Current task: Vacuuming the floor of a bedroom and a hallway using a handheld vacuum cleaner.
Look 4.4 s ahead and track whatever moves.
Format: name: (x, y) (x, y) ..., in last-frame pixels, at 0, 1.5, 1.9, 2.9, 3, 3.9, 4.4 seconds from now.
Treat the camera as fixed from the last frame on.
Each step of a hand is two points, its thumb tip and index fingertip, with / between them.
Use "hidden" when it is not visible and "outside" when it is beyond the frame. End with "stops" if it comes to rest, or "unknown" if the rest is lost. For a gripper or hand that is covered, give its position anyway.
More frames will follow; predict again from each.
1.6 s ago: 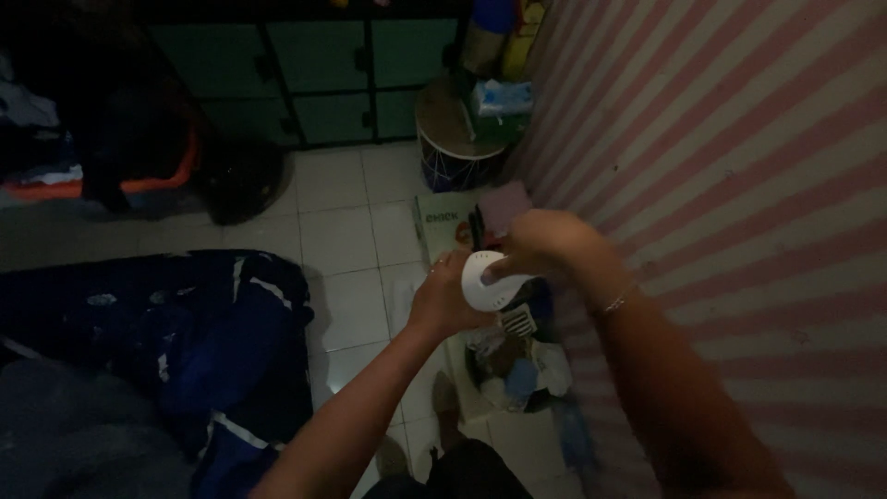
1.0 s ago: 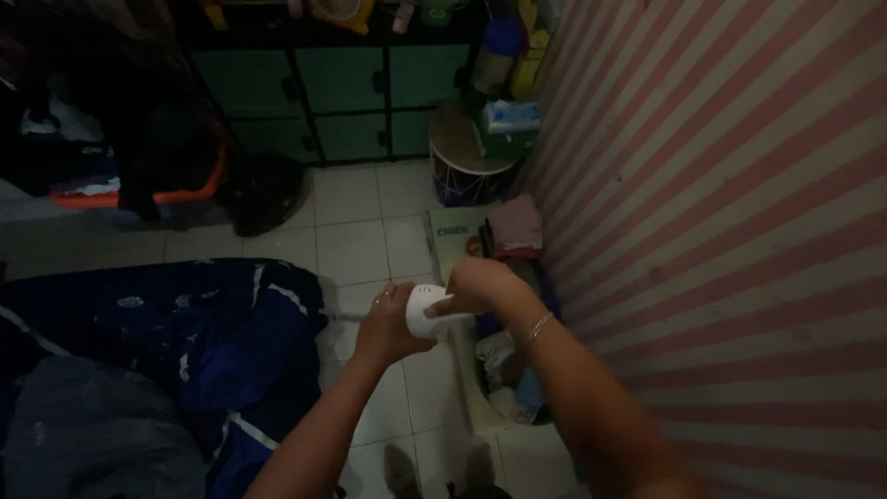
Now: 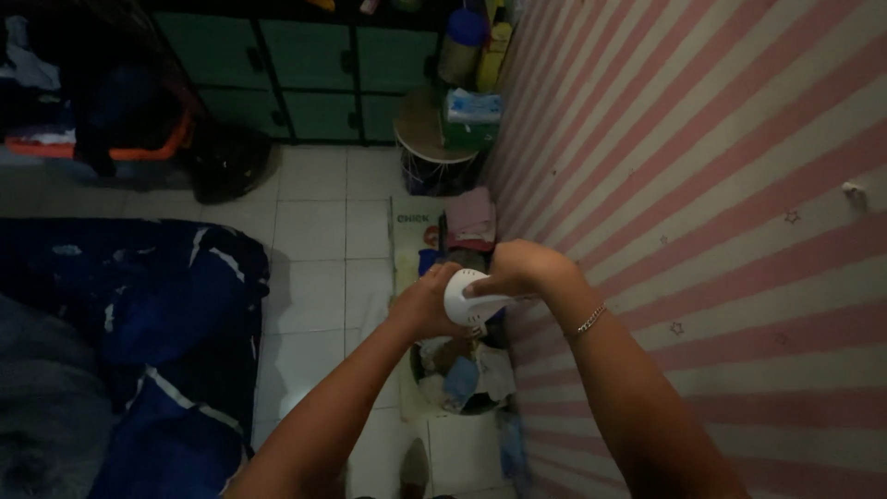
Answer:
white handheld stick vacuum cleaner: (463, 298) (464, 341) (389, 319) (313, 188) (313, 169) (289, 176) (304, 222)
left hand: (470, 338)/(463, 270) (462, 371)/(475, 301) (368, 326)/(394, 296) (273, 211)/(283, 193) (276, 200)/(284, 185) (246, 215)/(252, 200) (296, 248)/(311, 226)
right hand: (467, 300)/(513, 290) (485, 356)/(508, 341) (383, 349)/(387, 320) (316, 218)/(338, 182) (318, 209)/(334, 176) (284, 205)/(310, 180) (304, 247)/(335, 217)

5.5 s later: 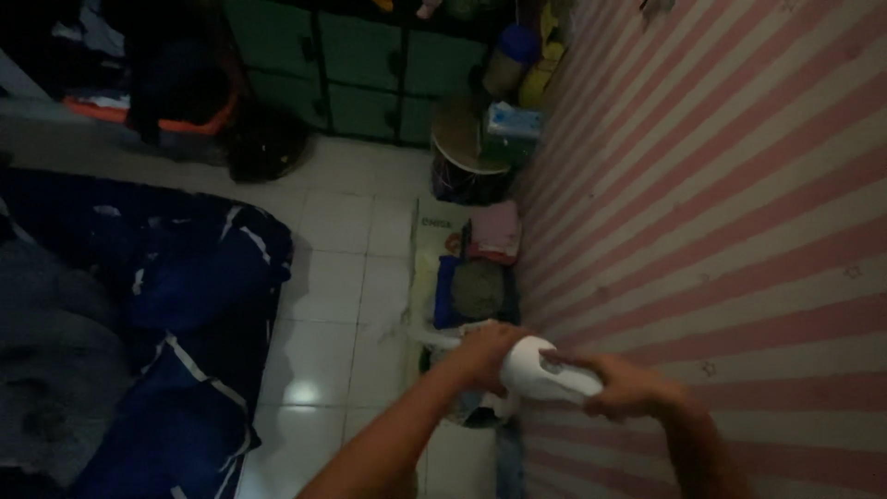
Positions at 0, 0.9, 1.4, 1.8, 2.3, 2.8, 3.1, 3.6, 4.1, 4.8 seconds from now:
white handheld stick vacuum cleaner: (524, 365) (414, 332) (510, 353) (499, 342) (410, 363) (461, 387) (485, 402) (421, 404) (374, 423) (490, 450)
left hand: (504, 402)/(535, 337) (408, 362)/(411, 304) (520, 393)/(524, 314) (515, 372)/(515, 312) (424, 395)/(424, 334) (461, 427)/(478, 352) (481, 445)/(499, 366) (411, 449)/(428, 370) (363, 471)/(375, 395) (491, 493)/(499, 411)
right hand: (587, 407)/(549, 356) (445, 325)/(435, 317) (528, 333)/(542, 346) (518, 325)/(538, 331) (423, 357)/(432, 353) (487, 379)/(507, 379) (513, 395)/(538, 397) (447, 404)/(463, 397) (394, 428)/(414, 413) (519, 448)/(531, 431)

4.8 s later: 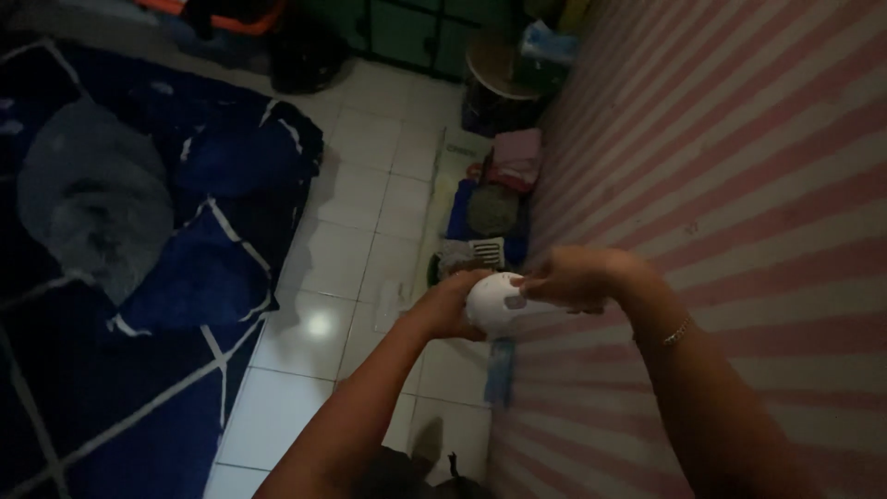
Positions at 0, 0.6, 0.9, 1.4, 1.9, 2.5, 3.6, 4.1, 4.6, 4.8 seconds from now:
white handheld stick vacuum cleaner: (489, 302) (402, 311) (353, 301) (236, 266) (85, 361) outside hidden hidden outside outside
left hand: (485, 345)/(502, 277) (404, 346)/(404, 286) (358, 333)/(349, 274) (258, 299)/(212, 249) (120, 386)/(43, 363) outside unknown
right hand: (517, 287)/(529, 288) (430, 301)/(426, 290) (374, 290)/(375, 280) (239, 217)/(258, 222) (80, 299)/(92, 310) outside unknown

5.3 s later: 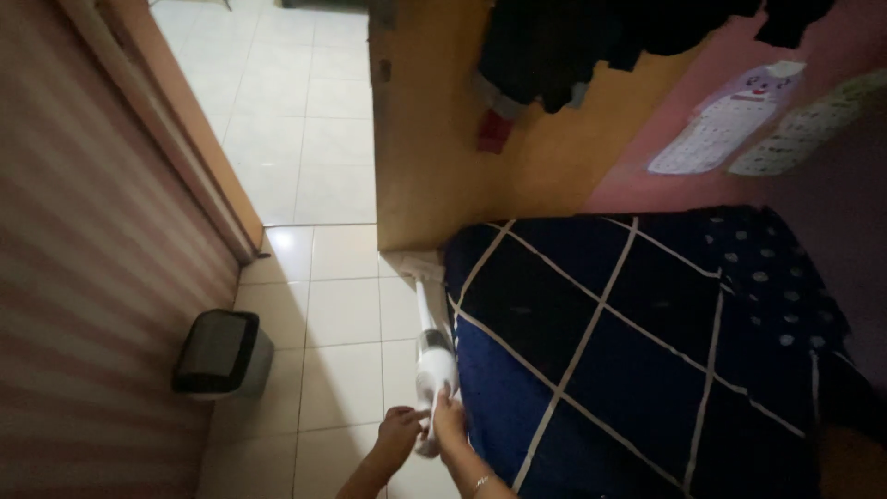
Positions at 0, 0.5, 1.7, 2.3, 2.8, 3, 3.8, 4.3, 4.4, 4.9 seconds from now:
white handheld stick vacuum cleaner: (435, 362) (462, 392) (398, 270) (396, 248) (401, 247) (379, 224) (446, 200) (415, 190) (407, 192) (397, 179)
left hand: (426, 422)/(433, 408) (409, 433)/(412, 421) (364, 340)/(367, 339) (347, 311)/(350, 317) (386, 255)/(389, 253) (368, 235)/(372, 235) (410, 193)/(409, 193) (390, 190)/(387, 192) stops
right hand: (444, 382)/(428, 405) (474, 417)/(473, 436) (412, 309)/(410, 276) (414, 287)/(408, 256) (432, 278)/(425, 245) (407, 254)/(404, 223) (473, 183)/(492, 191) (438, 178)/(451, 192) (430, 181)/(443, 196) (417, 172)/(427, 180)

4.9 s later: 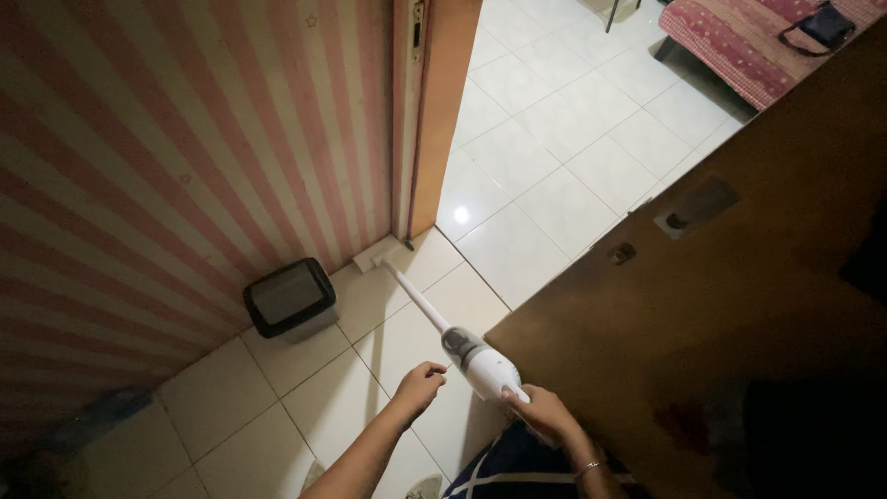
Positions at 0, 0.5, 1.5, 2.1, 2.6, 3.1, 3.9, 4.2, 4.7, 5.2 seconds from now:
white handheld stick vacuum cleaner: (480, 362) (487, 371) (425, 396) (407, 405) (389, 414) (356, 351) (262, 360) (263, 405) (325, 454) (317, 389)
left hand: (443, 377)/(445, 369) (442, 380)/(444, 371) (369, 392)/(376, 384) (379, 406)/(389, 399) (346, 400)/(357, 393) (284, 384)/(299, 376) (179, 409)/(186, 410) (205, 438)/(211, 437) (203, 451)/(213, 441) (230, 459)/(235, 449)
right hand: (503, 389)/(514, 397) (516, 399)/(524, 409) (442, 432)/(451, 453) unknown

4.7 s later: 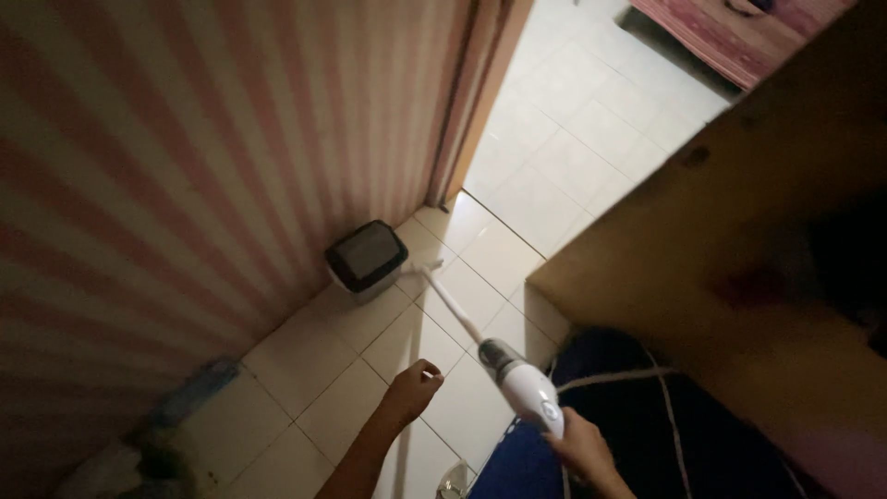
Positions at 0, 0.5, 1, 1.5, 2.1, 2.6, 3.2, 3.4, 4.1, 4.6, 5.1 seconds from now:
white handheld stick vacuum cleaner: (514, 376) (503, 323) (613, 382) (615, 391) (582, 427) (467, 458) (490, 396) (441, 407) (408, 404) (420, 384) (425, 404)
left hand: (443, 377)/(435, 374) (460, 382)/(450, 379) (531, 395)/(520, 387) (528, 398)/(518, 391) (519, 412)/(509, 399) (461, 436)/(451, 422) (412, 429)/(402, 418) (394, 421)/(384, 411) (411, 451)/(384, 377) (437, 419)/(402, 364) (443, 437)/(404, 378)
right hand: (542, 433)/(554, 414) (530, 360)/(540, 344) (695, 433)/(680, 403) (710, 425)/(686, 400) (675, 447)/(646, 418) (530, 490)/(516, 456) (561, 401)/(536, 377) (529, 410)/(514, 396) (474, 395)/(460, 381) (485, 368)/(467, 359) (491, 383)/(475, 379)

